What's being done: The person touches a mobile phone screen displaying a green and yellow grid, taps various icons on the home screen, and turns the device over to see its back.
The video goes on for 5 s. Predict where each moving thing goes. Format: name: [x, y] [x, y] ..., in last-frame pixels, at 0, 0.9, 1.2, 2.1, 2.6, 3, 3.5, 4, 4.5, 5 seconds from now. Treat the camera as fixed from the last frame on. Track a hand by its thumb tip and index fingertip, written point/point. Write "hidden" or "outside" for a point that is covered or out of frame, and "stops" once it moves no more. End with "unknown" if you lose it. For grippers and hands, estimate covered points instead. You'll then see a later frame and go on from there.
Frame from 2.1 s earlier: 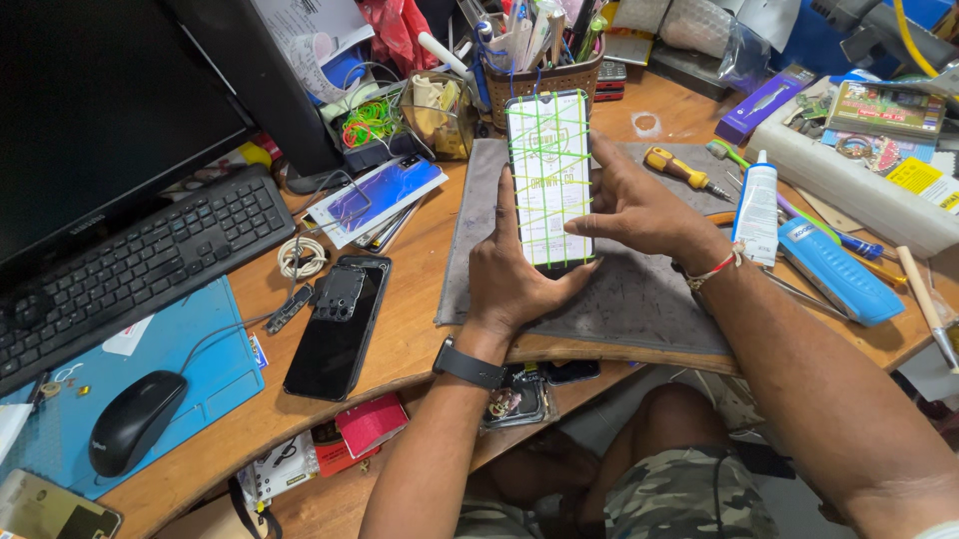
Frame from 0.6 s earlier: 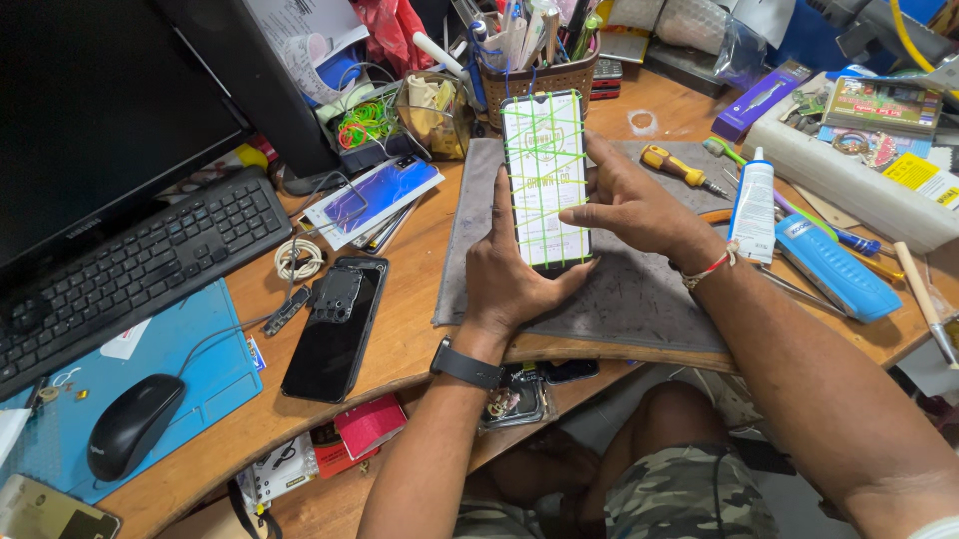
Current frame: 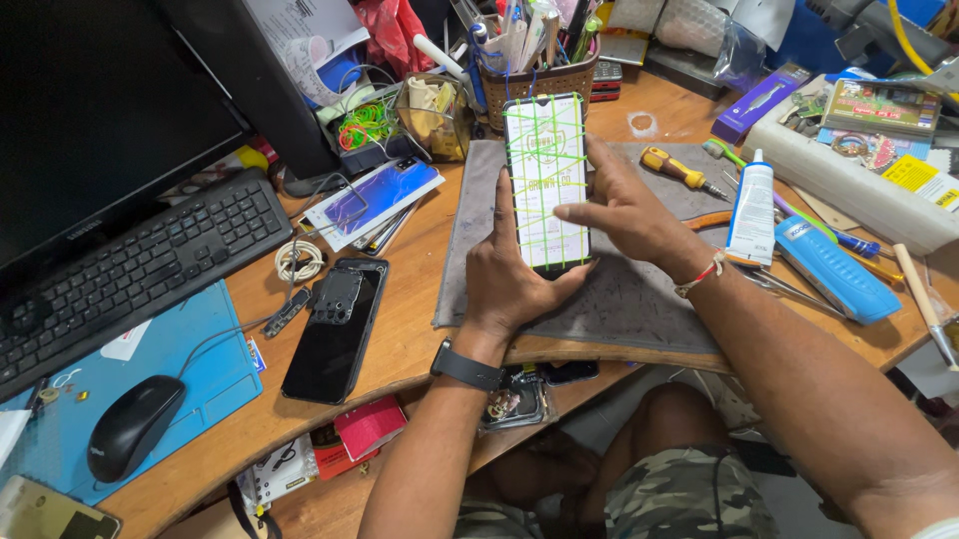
smartphone wrapped in green rubber bands: [547, 183] [546, 179] [547, 180] [545, 179] [548, 180] [545, 180] [569, 193] [578, 198] [584, 201] [590, 205]
left hand: [589, 265]/[500, 170] [588, 261]/[499, 167] [587, 262]/[498, 167] [587, 261]/[496, 167] [583, 263]/[497, 165] [582, 262]/[496, 165] [590, 280]/[518, 168] [594, 284]/[529, 169] [592, 284]/[538, 171] [587, 287]/[545, 177]
right hand: [556, 214]/[552, 133] [600, 177]/[558, 130] [600, 177]/[560, 129] [596, 180]/[560, 130] [618, 141]/[569, 147] [605, 174]/[566, 137] [619, 157]/[591, 102] [613, 146]/[603, 119] [601, 150]/[608, 129] [597, 152]/[606, 151]

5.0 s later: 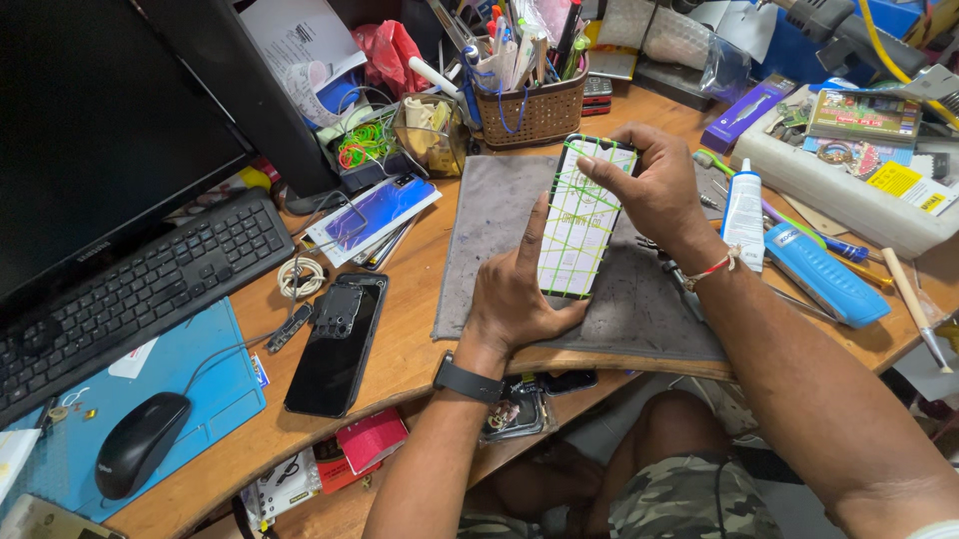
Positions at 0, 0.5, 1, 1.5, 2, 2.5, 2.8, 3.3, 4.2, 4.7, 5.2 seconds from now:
smartphone wrapped in green rubber bands: [583, 217] [582, 217] [584, 219] [583, 217] [556, 203] [522, 189] stops
left hand: [582, 297]/[537, 191] [585, 300]/[538, 189] [586, 305]/[538, 187] [586, 301]/[537, 188] [587, 282]/[505, 186] [570, 268]/[476, 185] stops
right hand: [588, 166]/[597, 164] [628, 126]/[612, 160] [594, 169]/[600, 167] [636, 127]/[609, 158] [585, 181]/[565, 138] [567, 260]/[548, 158] [560, 266]/[549, 159] [562, 264]/[548, 159] [575, 265]/[543, 159] stops

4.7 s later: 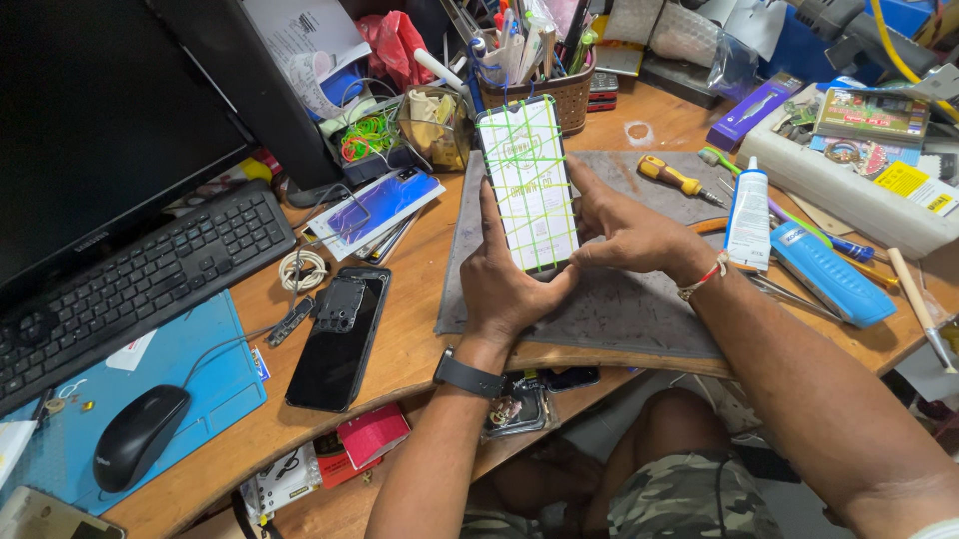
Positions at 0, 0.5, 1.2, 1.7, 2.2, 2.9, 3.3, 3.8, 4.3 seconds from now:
right hand: [575, 263]/[548, 155] [579, 261]/[545, 160] [567, 262]/[550, 154] [564, 264]/[549, 152] [566, 263]/[548, 155] [557, 239]/[539, 176] [558, 215]/[535, 173] [564, 237]/[542, 177] [561, 221]/[538, 175]

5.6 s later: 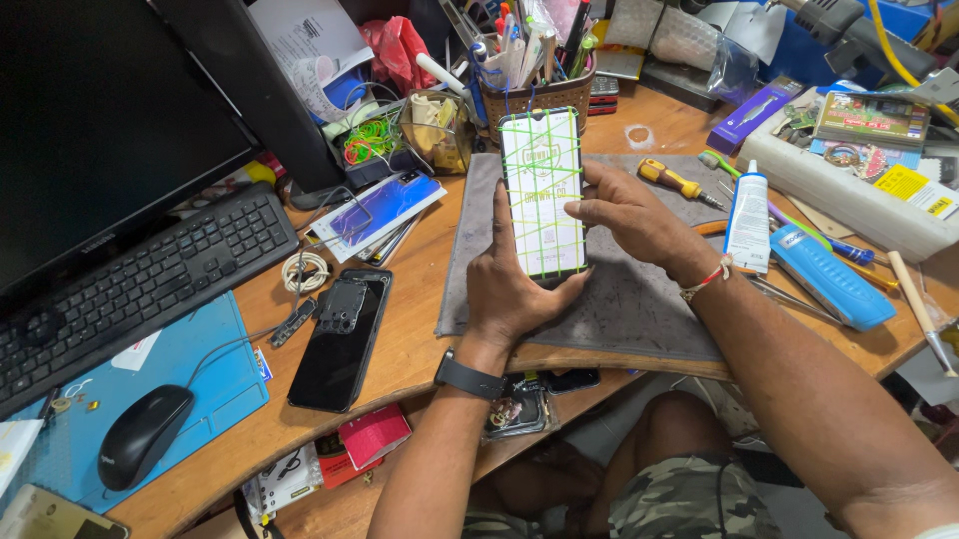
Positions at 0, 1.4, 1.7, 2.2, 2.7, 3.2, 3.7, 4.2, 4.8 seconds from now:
right hand: [567, 209]/[543, 181] [568, 221]/[541, 178] [568, 231]/[543, 178] [568, 236]/[544, 178] [568, 242]/[544, 178] [565, 246]/[543, 177] [562, 257]/[546, 170] [546, 258]/[545, 167] [555, 217]/[544, 170]

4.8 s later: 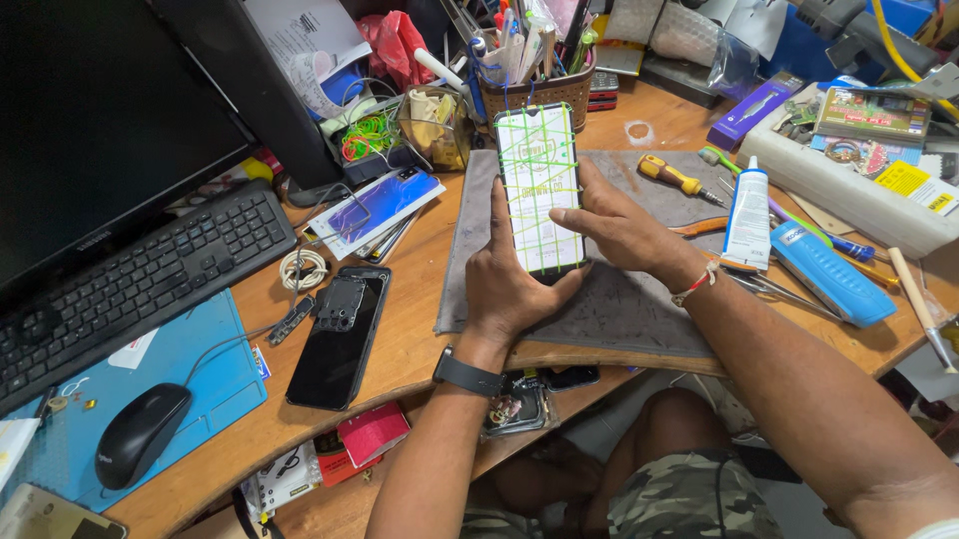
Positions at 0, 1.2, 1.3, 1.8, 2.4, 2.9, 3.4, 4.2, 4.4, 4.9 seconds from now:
right hand: [553, 213]/[542, 167] [561, 250]/[544, 164] [560, 247]/[540, 170] [554, 248]/[539, 173] [545, 234]/[540, 176] [551, 209]/[539, 176] [550, 218]/[543, 178] [555, 202]/[539, 178] [558, 198]/[539, 178] [561, 210]/[538, 175]

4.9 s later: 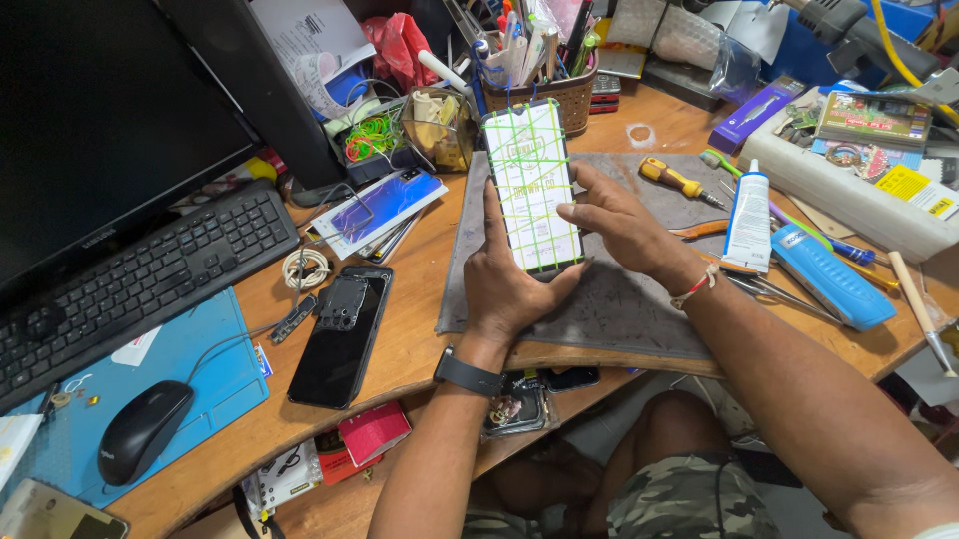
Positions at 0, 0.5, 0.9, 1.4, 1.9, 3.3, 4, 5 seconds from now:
right hand: [562, 210]/[540, 175] [564, 263]/[542, 166] [559, 260]/[543, 168] [558, 259]/[542, 166] [559, 261]/[541, 171] [561, 257]/[548, 167] [568, 260]/[537, 172] [582, 172]/[549, 180]

